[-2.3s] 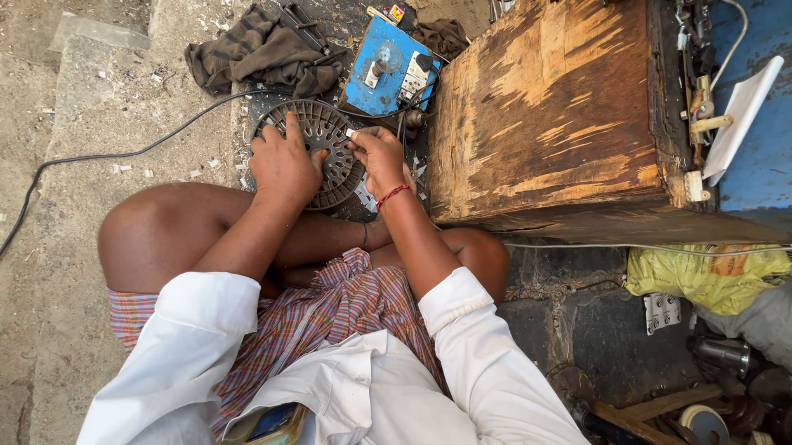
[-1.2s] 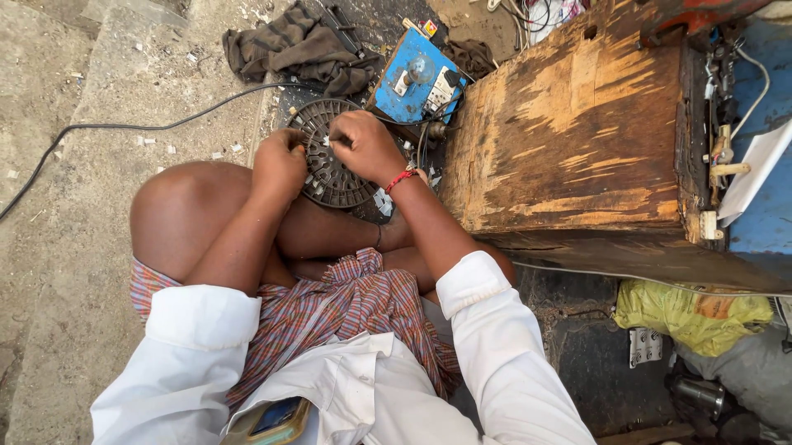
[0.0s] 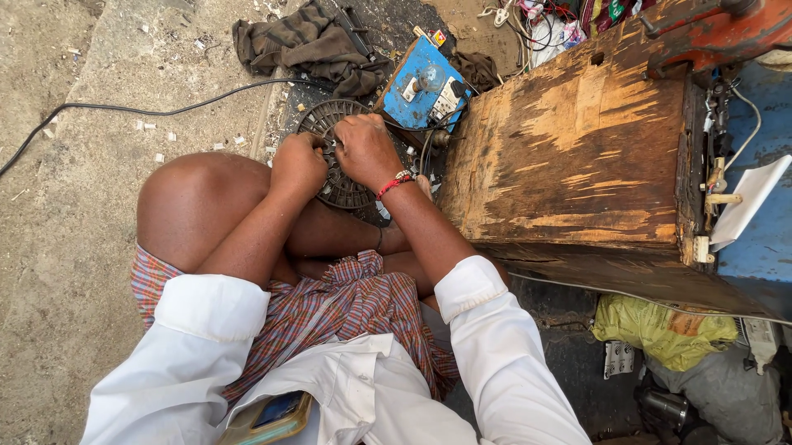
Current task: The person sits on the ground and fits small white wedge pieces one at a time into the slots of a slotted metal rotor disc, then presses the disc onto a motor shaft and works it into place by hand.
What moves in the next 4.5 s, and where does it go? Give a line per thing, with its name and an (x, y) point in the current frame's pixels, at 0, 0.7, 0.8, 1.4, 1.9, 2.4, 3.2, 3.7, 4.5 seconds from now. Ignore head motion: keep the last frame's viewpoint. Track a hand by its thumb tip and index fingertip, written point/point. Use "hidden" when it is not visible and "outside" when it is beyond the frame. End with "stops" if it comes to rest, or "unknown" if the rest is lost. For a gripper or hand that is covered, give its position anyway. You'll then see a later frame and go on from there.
right hand: (341, 146)/(344, 144) (340, 146)/(344, 146) (339, 148)/(343, 148) (344, 143)/(339, 143) (343, 163)/(340, 141) (334, 167)/(334, 138) (330, 167)/(331, 142) (335, 168)/(336, 137) (338, 164)/(339, 134)

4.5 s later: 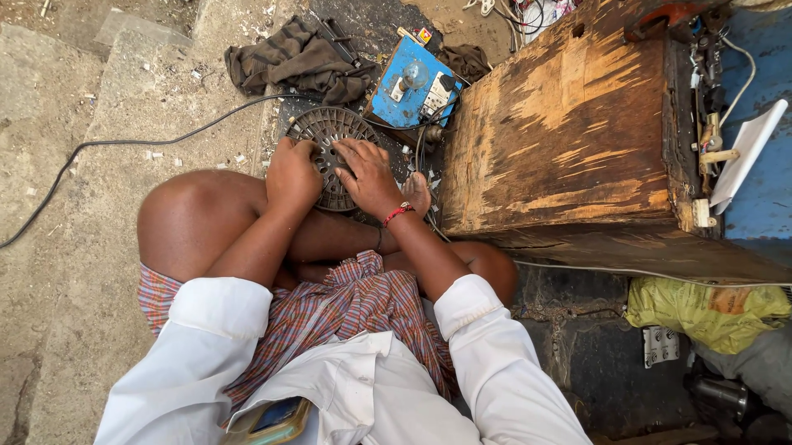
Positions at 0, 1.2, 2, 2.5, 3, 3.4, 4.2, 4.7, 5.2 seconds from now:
left hand: (310, 158)/(316, 148) (288, 149)/(295, 142) (294, 149)/(300, 141) (303, 149)/(290, 141) (295, 149)/(276, 145) (297, 155)/(277, 151) (295, 151)/(278, 149) (290, 147)/(277, 152) (288, 147)/(275, 152)
right hand: (335, 170)/(334, 141) (325, 173)/(324, 143) (315, 173)/(316, 148) (414, 167)/(410, 155) (380, 184)/(377, 179) stops

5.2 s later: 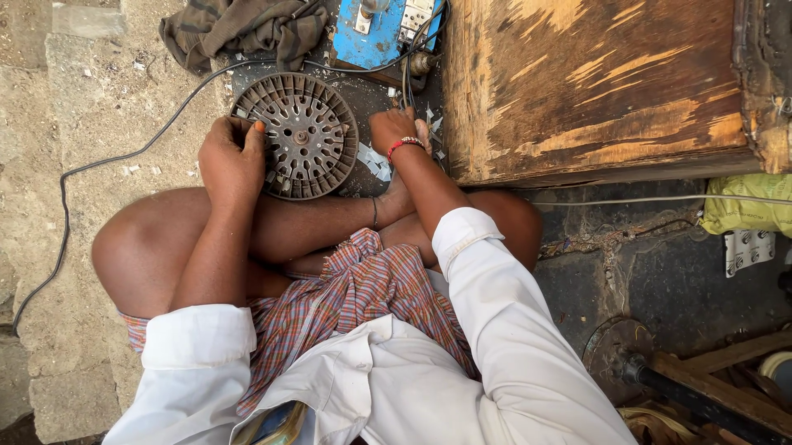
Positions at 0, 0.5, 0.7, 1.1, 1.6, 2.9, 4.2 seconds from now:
small white wedge piece: hidden (365, 154) (356, 170) (363, 166) (363, 179) (364, 182) (360, 187)
left hand: (257, 126)/(247, 134) (344, 154)/(346, 151) (348, 162)/(352, 165) (353, 170)/(354, 162) (355, 186)/(349, 182) stops
right hand: (380, 133)/(373, 132) (371, 149)/(372, 146) (367, 161)/(363, 156) (369, 172)/(371, 167) (369, 181)/(373, 175) (366, 188)/(370, 184) (359, 204)/(356, 200)

